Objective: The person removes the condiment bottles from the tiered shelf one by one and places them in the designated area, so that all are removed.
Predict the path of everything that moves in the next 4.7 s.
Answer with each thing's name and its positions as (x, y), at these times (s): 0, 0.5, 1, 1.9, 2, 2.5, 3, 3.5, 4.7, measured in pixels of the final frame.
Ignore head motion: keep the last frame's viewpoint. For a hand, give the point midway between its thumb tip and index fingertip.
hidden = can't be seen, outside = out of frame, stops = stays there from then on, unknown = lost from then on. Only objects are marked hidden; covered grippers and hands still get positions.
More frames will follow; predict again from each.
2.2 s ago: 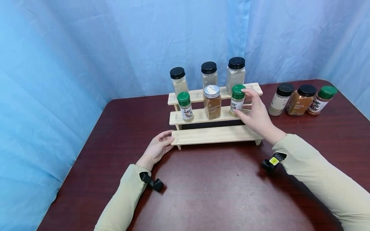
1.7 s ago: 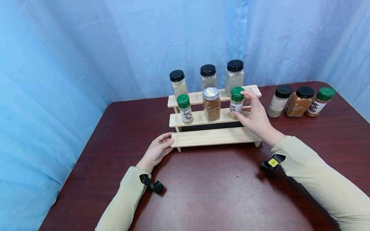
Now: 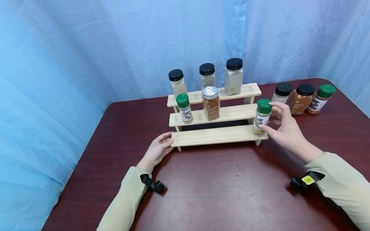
small green-capped spice bottle with yellowish powder: (262, 117) (275, 118) (281, 119) (281, 118) (281, 117) (280, 117) (279, 116) (282, 116) (283, 115)
right hand: (267, 115) (281, 115) (286, 116) (287, 115) (288, 115) (289, 114) (288, 113) (290, 112) (292, 100)

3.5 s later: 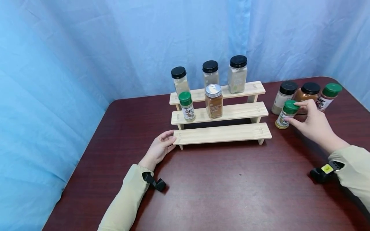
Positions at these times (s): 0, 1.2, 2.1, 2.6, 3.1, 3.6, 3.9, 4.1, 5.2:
silver-lidded jar of brown spice: (214, 101) (214, 101) (214, 101) (214, 101) (214, 102) (214, 102) (214, 102) (215, 102) (230, 112)
right hand: (294, 111) (297, 99) (237, 97) (220, 99) (218, 101) (216, 102) (216, 101) (216, 101) (232, 112)

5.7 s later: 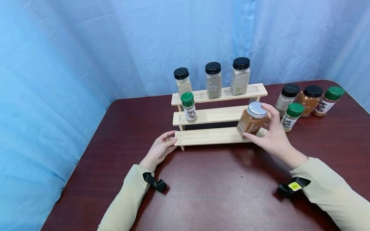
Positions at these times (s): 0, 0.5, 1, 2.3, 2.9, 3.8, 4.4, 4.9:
silver-lidded jar of brown spice: (252, 120) (285, 122) (321, 119) (317, 118) (316, 115) (317, 114) stops
right hand: (256, 120) (289, 124) (324, 122) (320, 115) (320, 113) (321, 112) (327, 101) (321, 93)

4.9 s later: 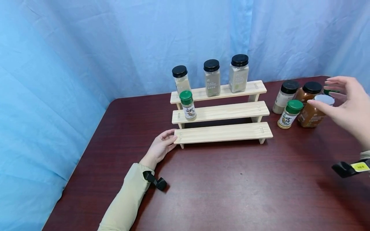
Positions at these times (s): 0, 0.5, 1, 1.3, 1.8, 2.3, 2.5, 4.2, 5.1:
green-capped spice bottle with white label: (188, 105) (188, 105) (188, 105) (188, 105) (188, 105) (188, 105) (189, 106) (189, 106) (199, 118)
right hand: (320, 89) (277, 93) (248, 95) (229, 98) (200, 104) (190, 107) (190, 106) (191, 105) (200, 115)

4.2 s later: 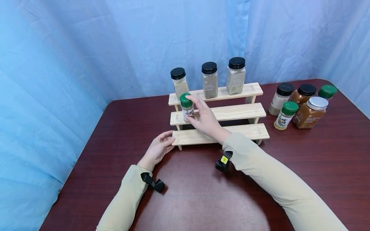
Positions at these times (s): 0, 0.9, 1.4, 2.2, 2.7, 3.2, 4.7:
green-capped spice bottle with white label: (187, 108) (197, 120) (203, 124) (220, 128) (236, 129) (252, 129) (318, 133)
right hand: (189, 107) (198, 116) (204, 121) (222, 124) (239, 124) (255, 124) (324, 127)

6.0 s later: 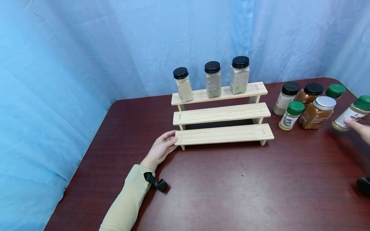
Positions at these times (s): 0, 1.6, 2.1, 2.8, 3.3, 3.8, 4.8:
green-capped spice bottle with white label: (353, 114) (338, 112) (342, 111) stops

